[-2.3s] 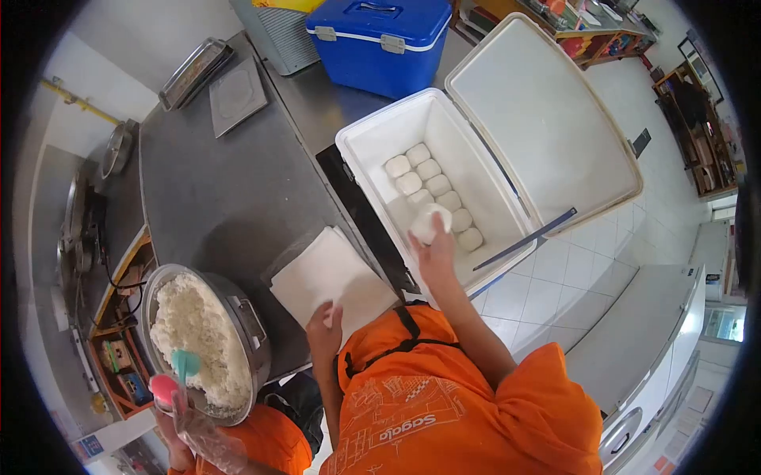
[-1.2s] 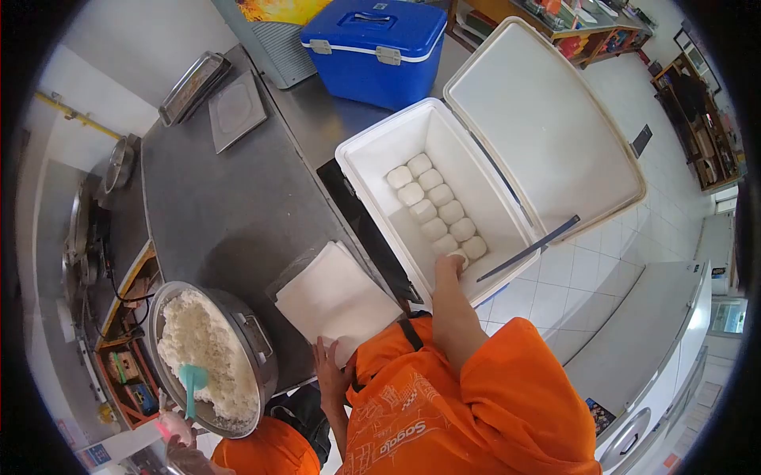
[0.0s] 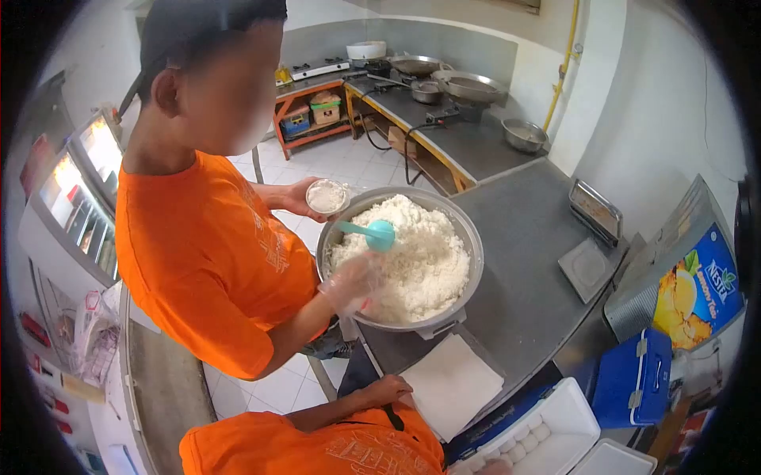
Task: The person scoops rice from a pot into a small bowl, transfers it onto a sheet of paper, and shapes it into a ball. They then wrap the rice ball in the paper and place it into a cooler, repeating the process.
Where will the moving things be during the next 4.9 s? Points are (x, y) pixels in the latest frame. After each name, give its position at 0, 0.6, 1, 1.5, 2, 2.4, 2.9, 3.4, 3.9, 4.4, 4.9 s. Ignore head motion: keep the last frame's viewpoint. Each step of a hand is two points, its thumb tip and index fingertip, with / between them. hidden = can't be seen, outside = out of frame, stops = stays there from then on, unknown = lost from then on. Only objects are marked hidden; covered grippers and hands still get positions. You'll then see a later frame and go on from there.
left hand: (408, 393)/(411, 390) (401, 392)/(407, 390) (454, 399)/(464, 399) (415, 396)/(416, 392) (422, 381)/(428, 370) (424, 406)/(441, 396) (425, 407)/(443, 397) (427, 406)/(441, 398) (465, 395)/(481, 390) (471, 372)/(498, 353) (453, 388)/(457, 387)
right hand: (519, 448)/(519, 446) (431, 416)/(435, 412) (437, 415)/(439, 411) (441, 416)/(443, 415) (472, 422)/(479, 422) (482, 409)/(484, 411) (471, 415)/(480, 412) (466, 417)/(471, 419) (485, 398)/(502, 396) (488, 389)/(507, 375) (470, 389)/(469, 383)

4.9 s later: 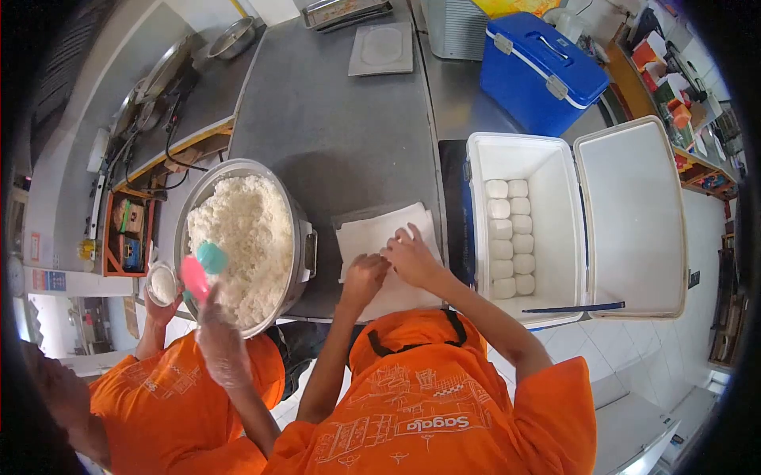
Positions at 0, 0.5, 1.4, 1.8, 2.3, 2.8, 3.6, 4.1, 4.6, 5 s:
rice ball: hidden (396, 275) (392, 277) (389, 276) (391, 274) (400, 269) (485, 217) (479, 191) stops
white wrapping paper sheet: (388, 252) (399, 272) (394, 275) (390, 275) (391, 273) (399, 269) hidden hidden hidden hidden
left hand: (385, 271)/(386, 267) (393, 298)/(390, 286) (377, 297)/(374, 286) (373, 277)/(372, 263) (383, 277)/(380, 258) (380, 265)/(389, 255) (379, 313)/(375, 305) (377, 320)/(374, 311) (368, 321)/(371, 310) (379, 320)/(379, 307)
right hand: (396, 256)/(390, 254) (416, 290)/(407, 272) (416, 285)/(407, 273) (406, 263)/(407, 259) (404, 268)/(405, 258) (391, 277)/(404, 244) (480, 215)/(483, 213) (473, 193)/(468, 201) (468, 204)/(471, 203) (487, 216)/(484, 218)

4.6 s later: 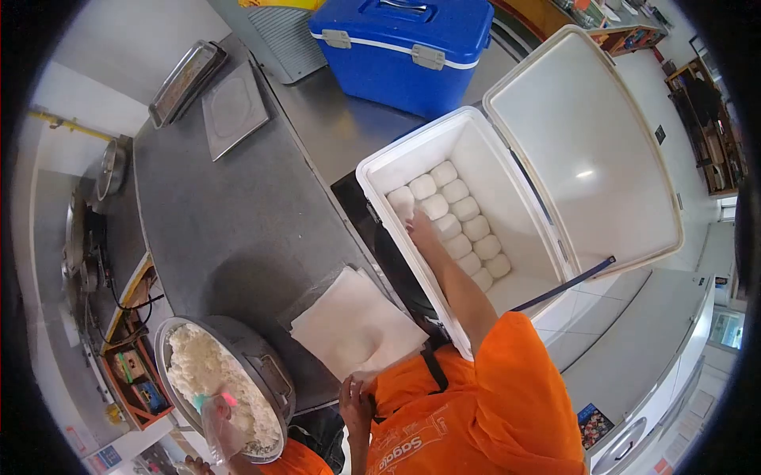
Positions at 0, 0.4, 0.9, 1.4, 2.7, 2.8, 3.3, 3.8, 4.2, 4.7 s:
white wrapping paper sheet: (356, 327) (356, 327) (356, 327) (356, 327) (350, 340) stops
left hand: (363, 392)/(360, 383) (371, 390)/(363, 382) (373, 396)/(369, 390) (364, 398)/(358, 389) (339, 389)/(329, 384) stops
right hand: (401, 216)/(404, 211) (425, 223)/(423, 223) (436, 242)/(434, 243) (393, 354)/(381, 346) (384, 377)/(383, 370) (383, 375)/(382, 368) (380, 369)/(381, 365) (370, 377)/(371, 371) (355, 375)/(357, 370) (350, 374)/(352, 370)

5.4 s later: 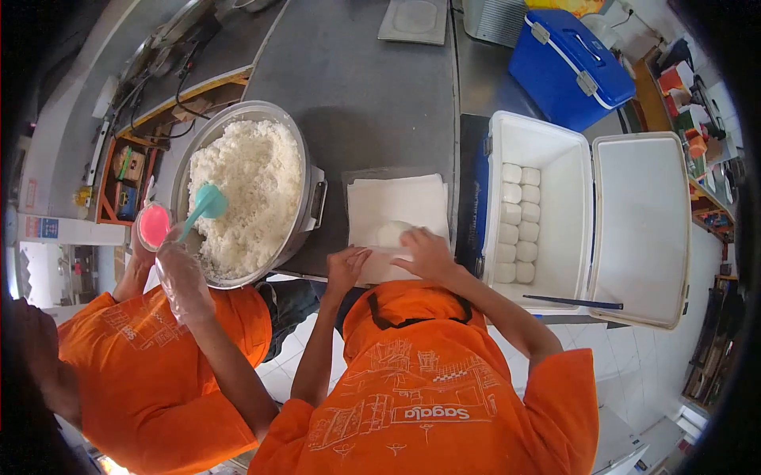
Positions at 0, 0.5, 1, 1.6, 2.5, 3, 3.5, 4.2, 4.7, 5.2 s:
left hand: (372, 256)/(366, 246) (364, 252)/(360, 242) (368, 258)/(361, 243) (378, 269)/(382, 262) (375, 270)/(378, 253) (379, 269)/(380, 251) (369, 258)/(364, 246) (400, 268)/(397, 238) (400, 265)/(400, 237) (392, 250)/(392, 228)
right hand: (401, 254)/(406, 244) (423, 229)/(429, 232) (403, 262)/(406, 259) (402, 261)/(404, 260) (394, 269)/(396, 267) (394, 264)/(399, 266) (417, 241)/(419, 241) (435, 200)/(450, 182) (397, 208)/(397, 208) (412, 250)/(414, 227)

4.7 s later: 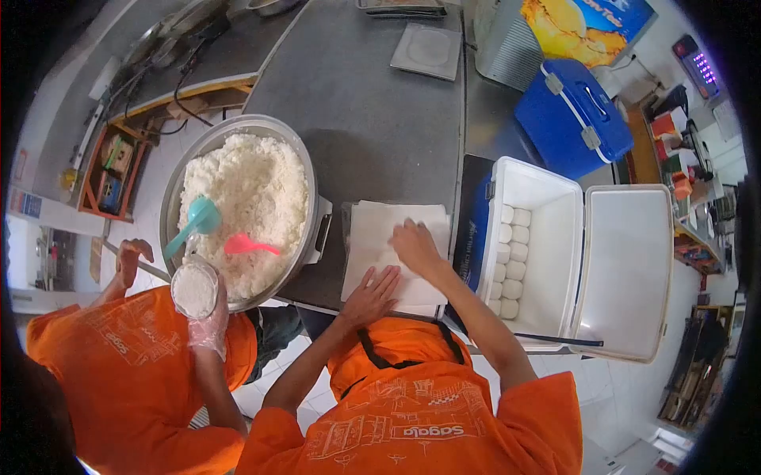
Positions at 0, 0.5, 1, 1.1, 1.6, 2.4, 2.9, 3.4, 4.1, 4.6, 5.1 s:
rice ball: (391, 258) (398, 262) (394, 266) (396, 267) (395, 266) (438, 265) (488, 284) (484, 249) (486, 224) (493, 228) (493, 228)
white wrapping paper sheet: (396, 251) (398, 264) (394, 266) (396, 267) (394, 266) (437, 265) (487, 284) hidden hidden hidden hidden
left hand: (396, 301)/(399, 274) (389, 285)/(392, 264) (374, 278)/(375, 270) (375, 283)/(376, 277) (374, 260)/(376, 255) (411, 265)/(411, 255) (478, 274)/(482, 259) (385, 298)/(387, 288) (360, 297)/(366, 291) (361, 264)/(355, 254) (394, 296)/(399, 278)
right hand: (398, 245)/(398, 244) (409, 286)/(413, 264) (414, 279)/(412, 261) (421, 277)/(417, 262) (413, 261)/(410, 252) (424, 275)/(448, 250) (484, 288)/(510, 260) (489, 239)/(485, 240) (485, 227)/(478, 231) (426, 270)/(428, 268) (441, 269)/(446, 270)

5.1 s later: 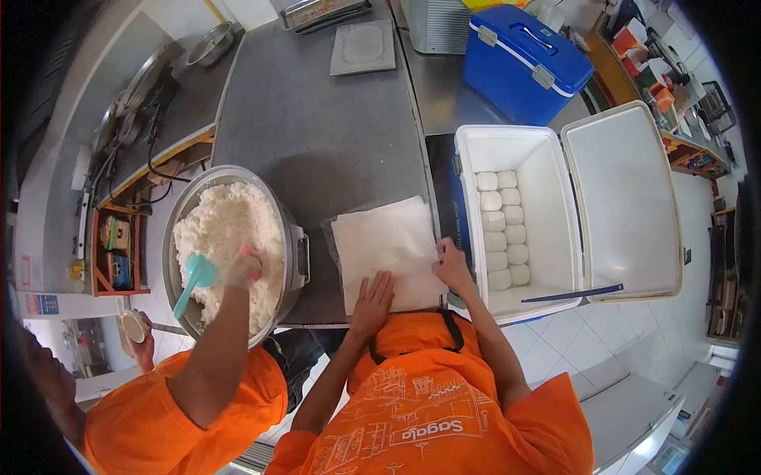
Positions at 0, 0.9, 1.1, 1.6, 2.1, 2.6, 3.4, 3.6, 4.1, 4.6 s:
white wrapping paper sheet: (388, 253) (382, 260) (389, 272) (391, 267) (387, 253) (389, 258) (385, 257) (383, 268) (387, 265) (396, 276)
left hand: (392, 297)/(391, 278) (394, 301)/(393, 281) (396, 297)/(392, 277) (387, 289)/(388, 266) (370, 254)/(369, 240) (371, 267)/(368, 247) (368, 256)/(371, 245) (373, 265)/(372, 251) (371, 269)/(370, 249) (380, 267)/(383, 255)
right hand: (432, 257)/(438, 257) (392, 268)/(387, 266) (397, 277)/(389, 266) (404, 274)/(398, 261) (401, 237)/(401, 231) (414, 258)/(406, 249) (401, 246)/(397, 237) (393, 260)/(385, 254) (391, 271)/(383, 256) (396, 282)/(410, 245)

